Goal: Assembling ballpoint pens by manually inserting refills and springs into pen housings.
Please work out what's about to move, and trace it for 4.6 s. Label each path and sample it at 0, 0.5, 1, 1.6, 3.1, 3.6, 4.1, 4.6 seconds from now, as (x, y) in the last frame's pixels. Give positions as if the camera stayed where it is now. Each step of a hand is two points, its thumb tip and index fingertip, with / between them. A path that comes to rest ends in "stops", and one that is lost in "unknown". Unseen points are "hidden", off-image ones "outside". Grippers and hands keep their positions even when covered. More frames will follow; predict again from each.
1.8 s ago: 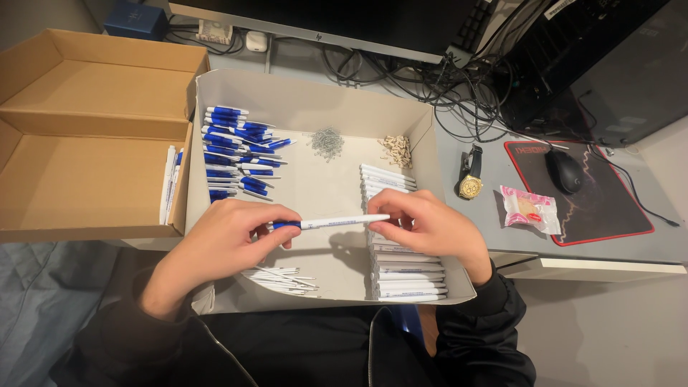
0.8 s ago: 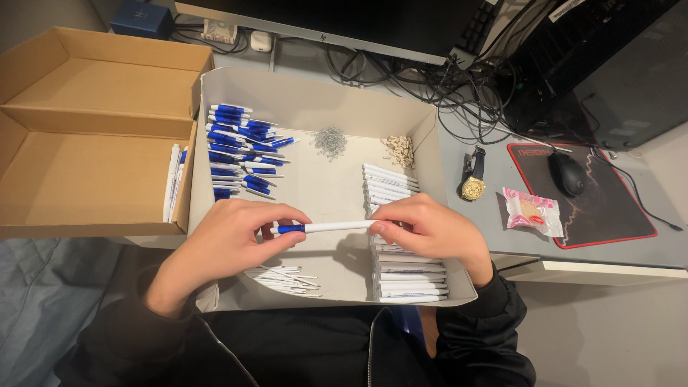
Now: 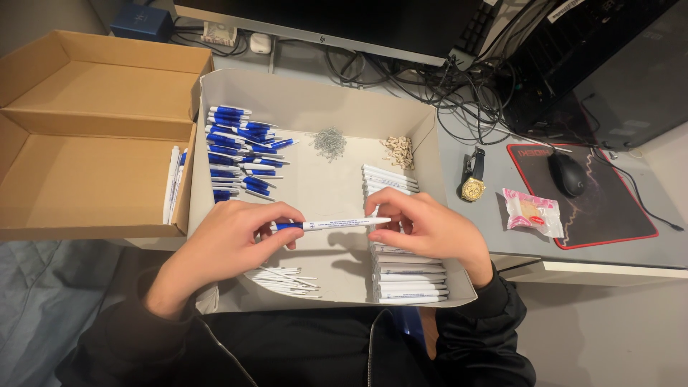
right hand: (375, 233)/(366, 214) (377, 225)/(371, 216) (377, 226)/(366, 221) (378, 216)/(370, 229) (372, 229)/(380, 247) (371, 226)/(397, 251) (373, 229)/(375, 236) (372, 229)/(367, 241)

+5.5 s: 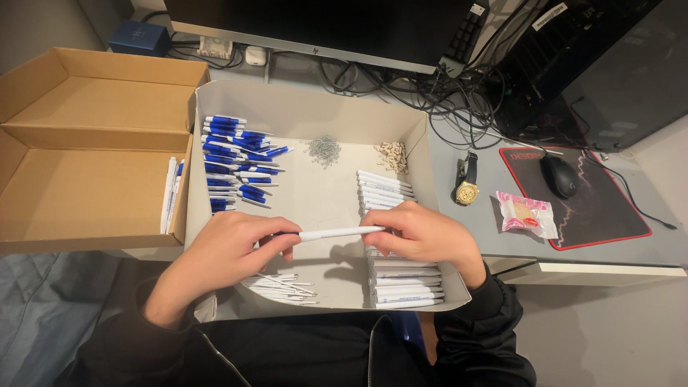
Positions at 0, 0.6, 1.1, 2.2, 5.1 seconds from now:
white pen with blue top: (327, 233) (328, 235) (162, 194) (150, 197) (183, 193)
left hand: (290, 237)/(300, 243) (292, 245)/(302, 234) (134, 185)/(135, 173) (164, 170)/(161, 156) (136, 115)/(146, 102)
right hand: (365, 233)/(375, 246) (365, 237)/(374, 251) (391, 227)/(380, 234) (404, 237)/(396, 249) (423, 225)/(405, 222)

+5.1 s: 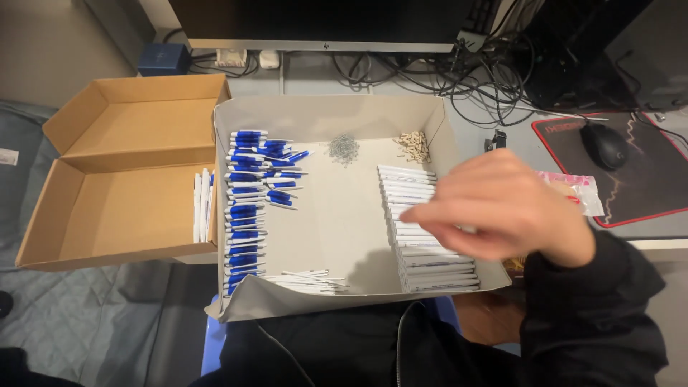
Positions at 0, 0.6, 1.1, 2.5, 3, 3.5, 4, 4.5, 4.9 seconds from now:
thin white ink refill: hidden hidden hidden (327, 269) (354, 206) (397, 202) (415, 209) stops
left hand: (138, 153)/(145, 140) (289, 236)/(280, 234) (297, 258)/(291, 249) (291, 263)/(288, 264) (311, 213)/(308, 216) (356, 205)/(350, 210) (332, 153)/(334, 155) (332, 175)/(338, 166) (334, 171)/(332, 166)
right hand: (426, 221)/(409, 219) (409, 227)/(402, 230) (407, 217)/(401, 222) (411, 207)/(403, 209) (406, 216)/(396, 215) (413, 204)/(383, 196) (415, 198)/(423, 218) stops

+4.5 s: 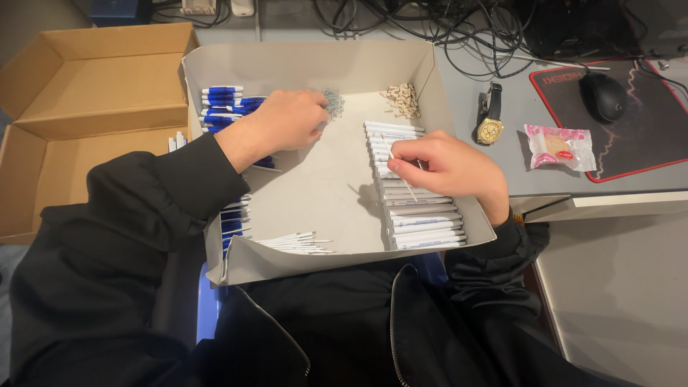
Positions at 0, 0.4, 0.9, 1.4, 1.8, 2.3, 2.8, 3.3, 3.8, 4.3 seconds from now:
thin white ink refill: (399, 170) (398, 168) (395, 170) (391, 174) (391, 176) (389, 177) (389, 176) (389, 177) (387, 178) (389, 184)
small metal spring: hidden hidden hidden hidden hidden hidden hidden hidden (345, 136) (368, 167)
left hand: (315, 133)/(320, 124) (317, 130)/(314, 124) (303, 112)/(308, 116) (304, 113)/(302, 119) (303, 109)/(309, 111) (288, 124)/(287, 132) (284, 123)/(283, 131) (302, 120)/(295, 125) (344, 136)/(341, 135) (357, 155)/(352, 162)
right hand: (398, 161)/(409, 177) (397, 161)/(408, 177) (392, 166)/(413, 175) (386, 171)/(414, 177) (386, 171)/(415, 177) (386, 172)/(414, 177) (386, 172)/(412, 180) (385, 173)/(412, 180) (386, 175)/(414, 182) (384, 182)/(414, 188)

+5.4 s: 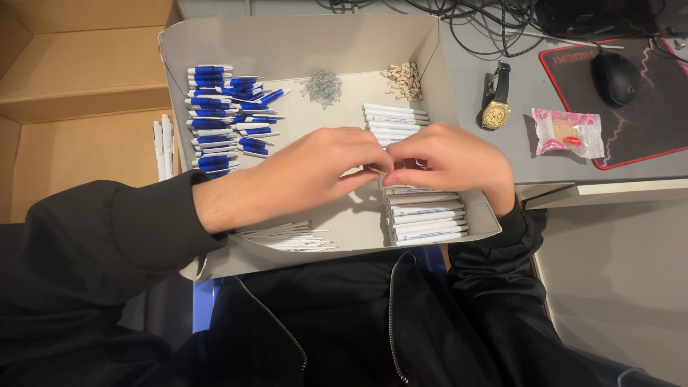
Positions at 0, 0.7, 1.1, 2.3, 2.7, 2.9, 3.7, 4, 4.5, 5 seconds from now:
thin white ink refill: (384, 176) (346, 185) (319, 191) (314, 198) (315, 198) (315, 196) (319, 175) (316, 151) (322, 158) hidden
small metal spring: (382, 172) hidden hidden hidden hidden hidden (323, 161) (326, 147) (331, 157) hidden
white pen barrel: (393, 108) (393, 108) (393, 108) (390, 108) (391, 108) (389, 99) (389, 90) (392, 121) (378, 156) (354, 168)
left hand: (378, 176)/(384, 177) (351, 178)/(345, 181) (323, 188)/(317, 188) (320, 193)/(316, 197) (320, 194)/(315, 197) (321, 192)/(316, 195) (321, 170)/(321, 174) (310, 158)/(320, 151) (318, 163)/(308, 158) (326, 175)/(319, 163)
right hand: (389, 176)/(394, 176) (387, 170)/(387, 169) (393, 132)/(398, 146) (388, 98)/(383, 107) (389, 98)/(386, 106) (390, 99)/(389, 104) (383, 94)/(381, 84) (376, 118)/(370, 118) (363, 159)/(356, 158) (346, 176)/(347, 167)

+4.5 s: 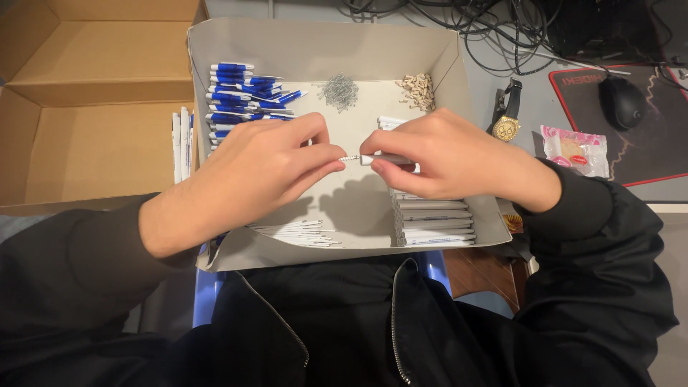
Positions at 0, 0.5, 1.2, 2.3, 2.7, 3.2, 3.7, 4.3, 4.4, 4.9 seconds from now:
white pen barrel: (396, 160) (372, 171) (359, 176) (348, 187) (347, 188) (342, 192) hidden hidden hidden hidden
left hand: (338, 163)/(329, 158) (345, 176)/(339, 163) (339, 170)/(322, 173) (330, 175)/(314, 177) (327, 178)/(313, 179) (327, 173)/(307, 184) (312, 169)/(308, 190) (314, 174)/(346, 181) (314, 173)/(346, 180) (320, 177)/(345, 179)
right hand: (381, 162)/(374, 161) (363, 178)/(364, 169) (407, 67)/(406, 68) (421, 89)/(423, 100) (424, 84)/(428, 98) (428, 89)/(427, 100) (425, 91)/(427, 101) (426, 92)/(434, 102) stops

